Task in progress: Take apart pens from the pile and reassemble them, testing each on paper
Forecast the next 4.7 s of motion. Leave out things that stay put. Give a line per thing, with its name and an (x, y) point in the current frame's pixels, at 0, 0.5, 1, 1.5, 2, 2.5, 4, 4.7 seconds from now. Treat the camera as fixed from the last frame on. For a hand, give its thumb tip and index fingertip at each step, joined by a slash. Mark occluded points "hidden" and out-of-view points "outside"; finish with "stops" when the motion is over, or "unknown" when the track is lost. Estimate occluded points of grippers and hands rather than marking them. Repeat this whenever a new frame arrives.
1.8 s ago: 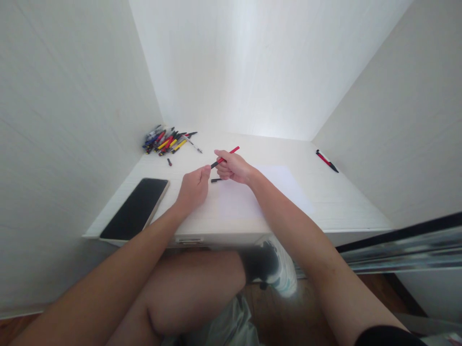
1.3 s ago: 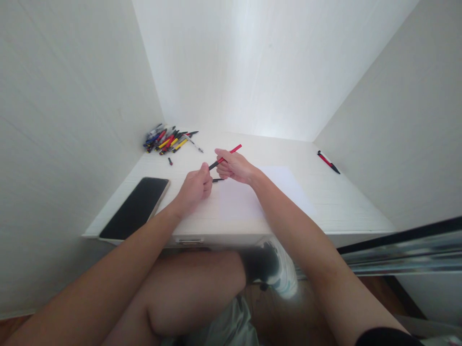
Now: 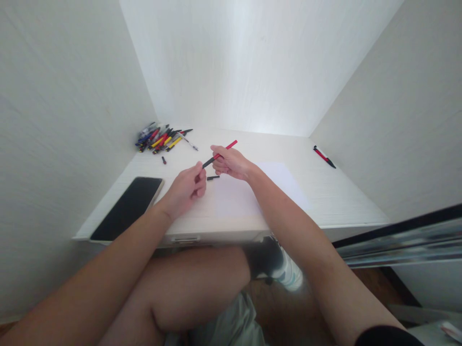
red pen barrel: (227, 148) (222, 147) (216, 147) (218, 145) (217, 145) (218, 145) (219, 144) (223, 149)
left hand: (202, 164)/(201, 178) (211, 170)/(210, 182) (214, 173)/(206, 185) (210, 169)/(204, 186) (209, 169)/(204, 183) (205, 169)/(202, 178) (202, 167)/(204, 181) (208, 169)/(205, 177)
right hand: (209, 146)/(224, 158) (209, 146)/(220, 154) (210, 148)/(212, 152) (211, 146)/(214, 152) (212, 148)/(212, 147) (214, 147)/(214, 143) (213, 149)/(213, 142) (207, 150)/(215, 156)

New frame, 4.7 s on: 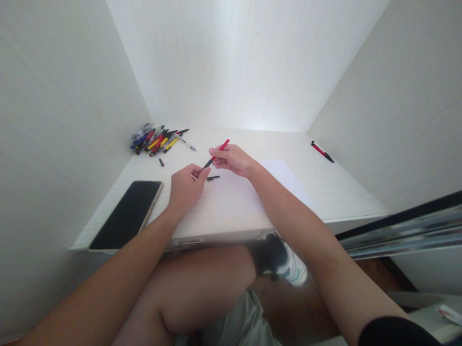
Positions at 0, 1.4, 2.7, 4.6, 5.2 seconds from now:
black pen grip section: (208, 164) (203, 163) (203, 162) (207, 173) (204, 173)
thin ink refill: hidden hidden (209, 156) (212, 167) (209, 165)
left hand: (207, 170)/(205, 177) (198, 162)/(201, 176) (199, 164)/(198, 171) (209, 171)/(211, 179) (205, 169)/(208, 177)
right hand: (206, 150)/(213, 155) (209, 152)/(210, 143) (213, 144)/(214, 140) (225, 133)/(218, 143) (226, 141)/(221, 147)

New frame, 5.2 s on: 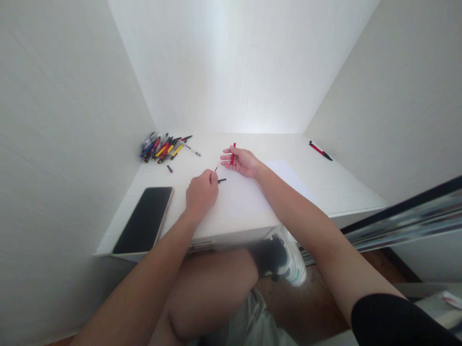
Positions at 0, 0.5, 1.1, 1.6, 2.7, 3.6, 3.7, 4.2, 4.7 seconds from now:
red pen barrel: (233, 155) (234, 156) (235, 167) (226, 168) (232, 167) stops
thin ink refill: (216, 169) (216, 169) (216, 170) (215, 169) (213, 170) (218, 161) stops
right hand: (231, 145)/(226, 151) (226, 149)/(222, 154) (220, 149)/(220, 162) (219, 157)/(221, 164) (217, 168)/(216, 168) (224, 148)/(226, 150) (226, 146)/(227, 148) (221, 149)/(222, 152) (223, 146)/(224, 149)

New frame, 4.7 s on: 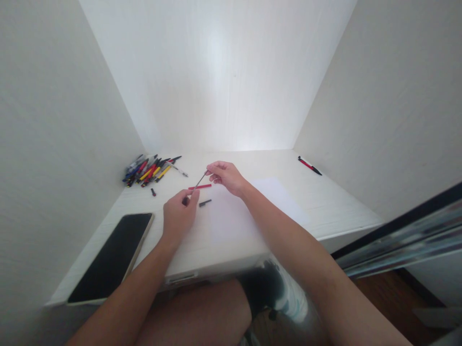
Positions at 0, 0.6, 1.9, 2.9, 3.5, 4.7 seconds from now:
thin ink refill: (201, 180) (207, 174) (242, 167) (236, 184) (241, 176) (238, 171)
left hand: (196, 191)/(198, 193) (196, 190)/(199, 195) (218, 208)/(219, 209) stops
right hand: (207, 165)/(209, 169) (203, 170)/(208, 177) (236, 175)/(237, 172) (244, 184)/(240, 186) (242, 171)/(235, 172) (233, 175)/(234, 176)

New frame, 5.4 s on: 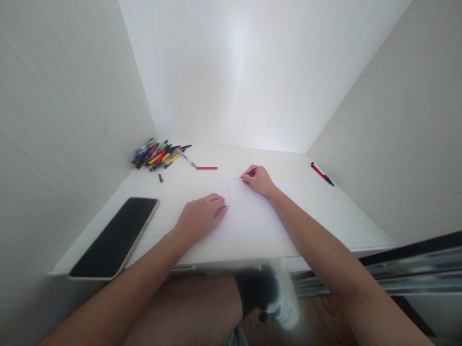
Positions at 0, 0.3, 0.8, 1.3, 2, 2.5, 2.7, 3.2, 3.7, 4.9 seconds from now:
thin ink refill: (248, 173) (248, 174) (248, 173) (248, 173) (249, 173) (249, 173) (251, 173) (250, 173) (251, 173) (236, 182)
left hand: (225, 207)/(225, 207) (225, 207)/(225, 208) (225, 207)/(224, 208) (224, 207)/(225, 207) (224, 207)/(225, 208) (224, 208)/(224, 209) (224, 208)/(225, 209) (224, 207)/(224, 208) (224, 208)/(225, 209) (220, 198)/(217, 203)
right hand: (245, 177)/(246, 177) (244, 177)/(245, 177) (245, 177)/(246, 177) (245, 177)/(246, 177) (246, 177)/(246, 177) (245, 177)/(246, 177) (246, 177)/(247, 176) (246, 177)/(248, 177) (246, 177)/(248, 176) (228, 187)/(234, 186)

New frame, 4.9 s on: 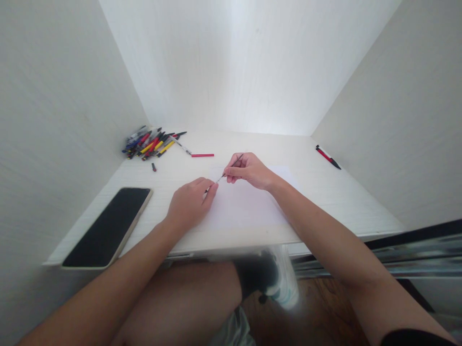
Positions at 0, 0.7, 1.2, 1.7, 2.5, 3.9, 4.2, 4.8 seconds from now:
black pen grip section: (205, 194) (207, 195) (203, 190) (199, 184) (218, 188) stops
thin ink refill: (231, 167) (227, 176) (223, 169) (228, 161) (228, 163) (221, 174) stops
left hand: (215, 185)/(213, 191) (217, 187)/(216, 193) (216, 185)/(214, 193) (212, 185)/(213, 179) (230, 194)/(232, 181) (228, 192)/(228, 180) stops
right hand: (222, 173)/(229, 172) (234, 147)/(223, 174) (218, 179)/(218, 179) (222, 167)/(226, 166) (226, 170)/(227, 142) (224, 175)/(215, 167) (224, 176)/(212, 167) (225, 170)/(214, 154)

